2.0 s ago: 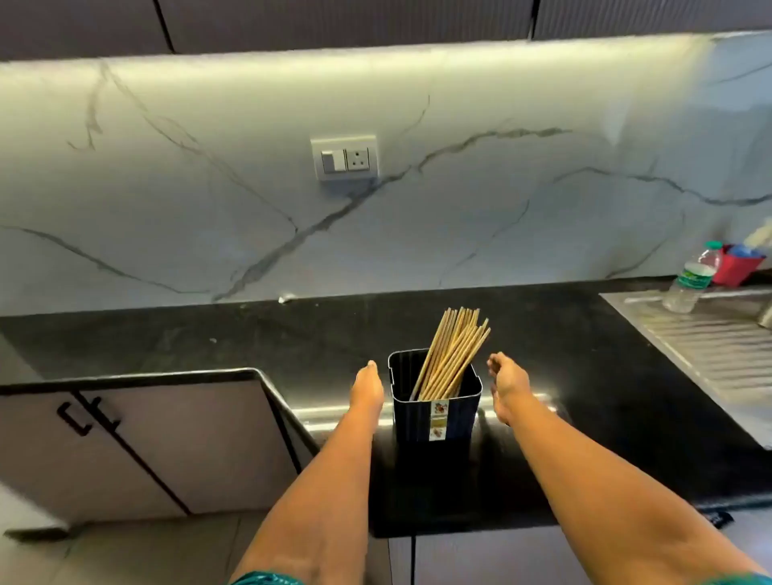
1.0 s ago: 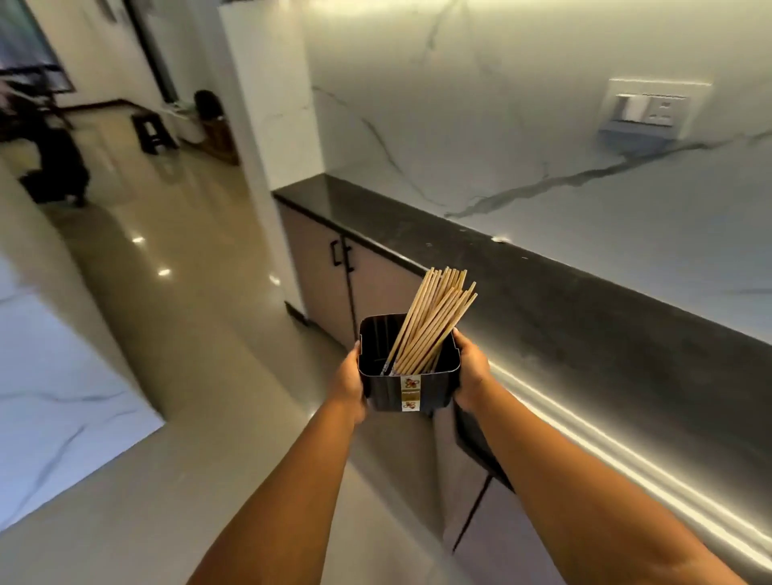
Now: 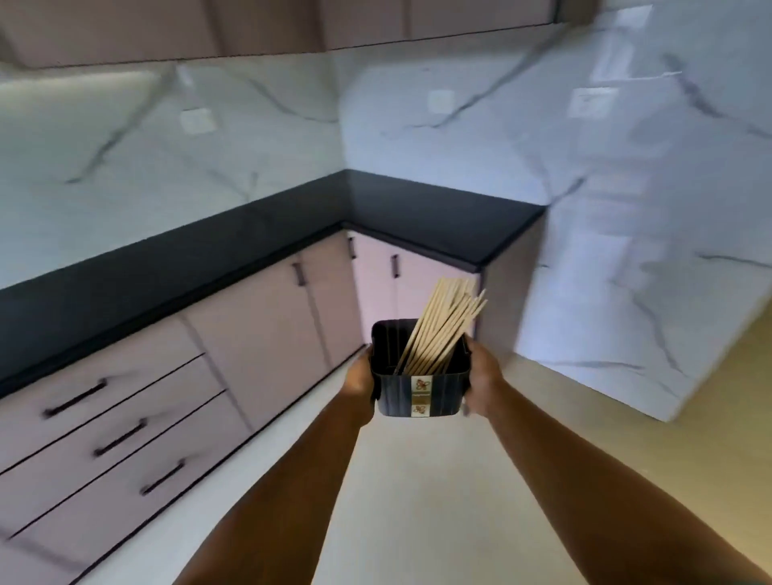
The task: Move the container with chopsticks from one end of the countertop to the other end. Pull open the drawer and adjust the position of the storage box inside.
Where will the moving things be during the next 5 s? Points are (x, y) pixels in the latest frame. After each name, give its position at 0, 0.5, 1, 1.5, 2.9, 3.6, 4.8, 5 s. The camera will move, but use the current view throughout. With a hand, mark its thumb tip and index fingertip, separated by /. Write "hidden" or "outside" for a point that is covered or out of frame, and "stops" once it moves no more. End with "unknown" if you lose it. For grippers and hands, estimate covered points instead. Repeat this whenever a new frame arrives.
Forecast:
dark ribbed plastic container: (420, 373) (240, 344) (102, 344) (25, 327) (13, 318) stops
kitchen drawer with black handle: (75, 396) (75, 396) (75, 396) (75, 396) (75, 396) (86, 414) (108, 466) (108, 464)
left hand: (376, 345)/(392, 354) (181, 341)/(200, 343) (37, 343)/(57, 345) outside (63, 408)/(62, 386) (69, 435)/(73, 440) (91, 572)/(108, 551) (106, 581)/(99, 548)
right hand: (456, 334)/(435, 346) (245, 297)/(238, 314) (115, 298)/(111, 315) (35, 285)/(29, 298) (84, 390)/(72, 384) (100, 423)/(103, 423) (141, 523)/(139, 526) (148, 530)/(131, 518)

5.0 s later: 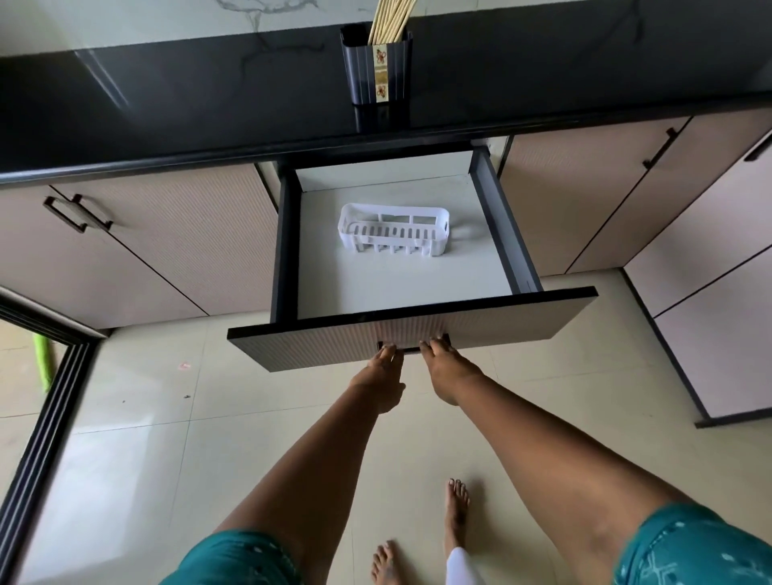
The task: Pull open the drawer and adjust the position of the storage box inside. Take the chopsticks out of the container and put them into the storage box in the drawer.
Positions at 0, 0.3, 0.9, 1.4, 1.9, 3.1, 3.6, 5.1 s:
left hand: (401, 381)/(396, 346) (399, 354)/(393, 326) (391, 233)/(375, 223) (351, 213)/(316, 201) (335, 242)/(342, 243) (390, 60)/(379, 47) (363, 62)/(369, 46) (390, 14)/outside
right hand: (441, 365)/(425, 338) (416, 348)/(416, 325) (435, 226)/(442, 210) (443, 224)/(456, 220) (450, 232)/(449, 215) (410, 85)/(410, 86) (399, 50)/(392, 47) outside

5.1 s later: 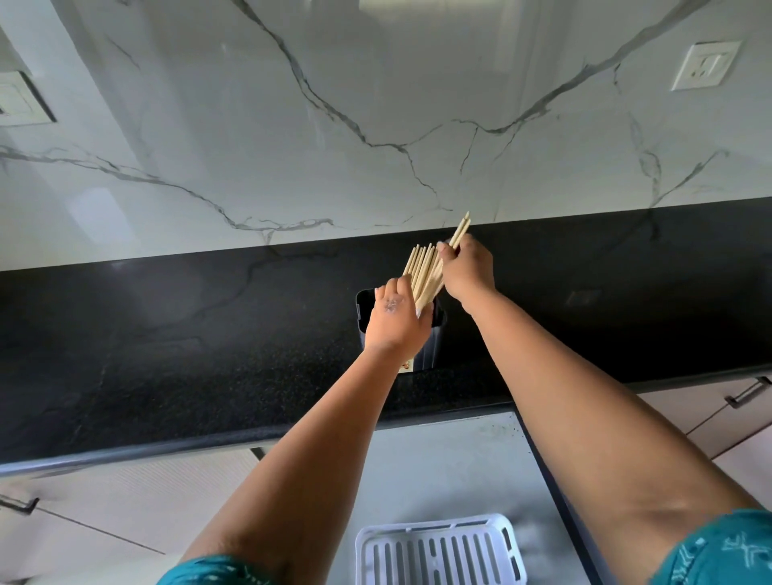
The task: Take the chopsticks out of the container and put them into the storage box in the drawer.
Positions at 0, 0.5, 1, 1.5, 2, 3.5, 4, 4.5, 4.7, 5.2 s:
bunch of wooden chopsticks: (443, 263) (400, 289) (423, 518) (432, 562) (428, 580) outside stops
right hand: (442, 239)/(448, 249) (474, 326)/(475, 276) (483, 537)/(481, 537) (490, 559)/(467, 532) (483, 571)/(467, 552) (530, 525)/(519, 570) outside/(466, 582) outside/(462, 557) (462, 522)/(465, 513) (416, 306)/(426, 310)

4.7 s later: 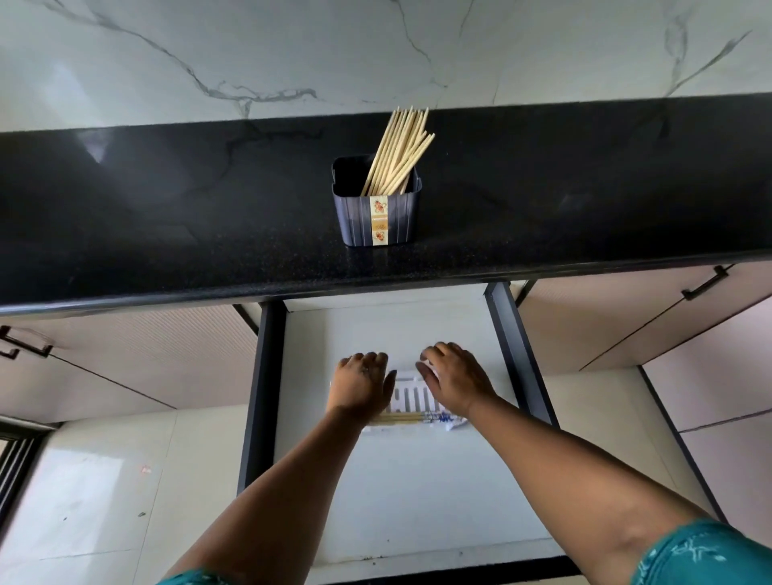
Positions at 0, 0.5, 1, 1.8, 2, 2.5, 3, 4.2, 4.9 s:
bunch of wooden chopsticks: hidden (406, 163) (406, 166) (382, 116) (353, 245) (403, 386) (391, 404) stops
left hand: (395, 371)/(384, 359) (374, 180)/(369, 178) (395, 177)/(380, 191) (402, 126)/(412, 116) (383, 232)/(391, 228) (304, 375)/(314, 363) (330, 402)/(335, 404) (377, 430)/(375, 422) (378, 427)/(365, 389)
right hand: (417, 363)/(423, 359) (390, 170)/(401, 177) (406, 150)/(414, 158) (381, 105)/(387, 71) (424, 284)/(415, 222) (452, 396)/(434, 384) (433, 402)/(417, 390) (405, 421)/(415, 428) (399, 440)/(414, 391)

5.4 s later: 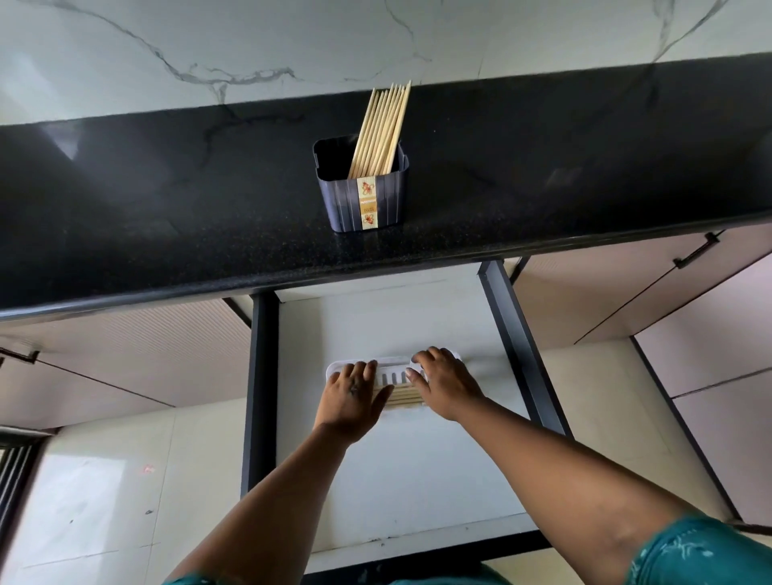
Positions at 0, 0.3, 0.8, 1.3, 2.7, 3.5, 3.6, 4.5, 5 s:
bunch of wooden chopsticks: hidden hidden (395, 131) (397, 132) (360, 306) (395, 369) (394, 370) (391, 373) (391, 376)
left hand: (391, 387)/(371, 362) (381, 263)/(363, 246) (362, 157)/(357, 140) (362, 158)/(355, 148) (402, 309)/(417, 307) (307, 372)/(318, 377) (330, 366)/(336, 385) (380, 400)/(362, 369) (392, 411)/(362, 374)
right hand: (406, 368)/(414, 360) (389, 267)/(396, 265) (380, 138)/(408, 138) (393, 121)/(401, 127) (405, 344)/(399, 308) (456, 387)/(436, 365) (451, 382)/(431, 361) (439, 371)/(425, 363) (413, 381)/(421, 364)

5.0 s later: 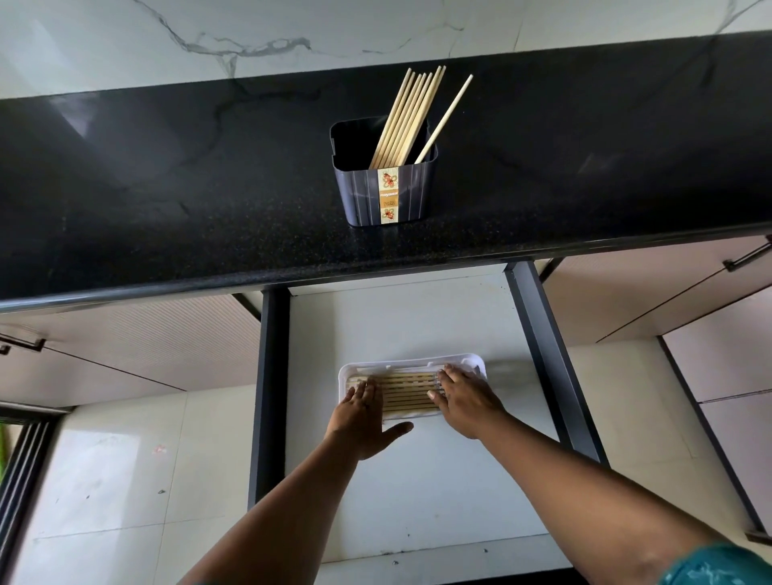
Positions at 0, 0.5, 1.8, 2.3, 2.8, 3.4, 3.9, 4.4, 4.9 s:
bunch of wooden chopsticks: hidden hidden (440, 98) outside (426, 286) (393, 373) (410, 382) stops
left hand: (409, 422)/(377, 378) (406, 341)/(396, 332) (399, 135)/(384, 102) (469, 36)/(442, 9) (448, 267)/(454, 250) (439, 364)/(443, 348) (307, 362)/(314, 354) (406, 408)/(381, 393) (392, 409)/(377, 393)
right hand: (432, 389)/(440, 370) (426, 325)/(430, 331) (441, 71)/(439, 87) outside (552, 250)/(506, 258) (456, 385)/(445, 346) (485, 410)/(474, 397) (470, 390)/(455, 385) (469, 392)/(457, 393)

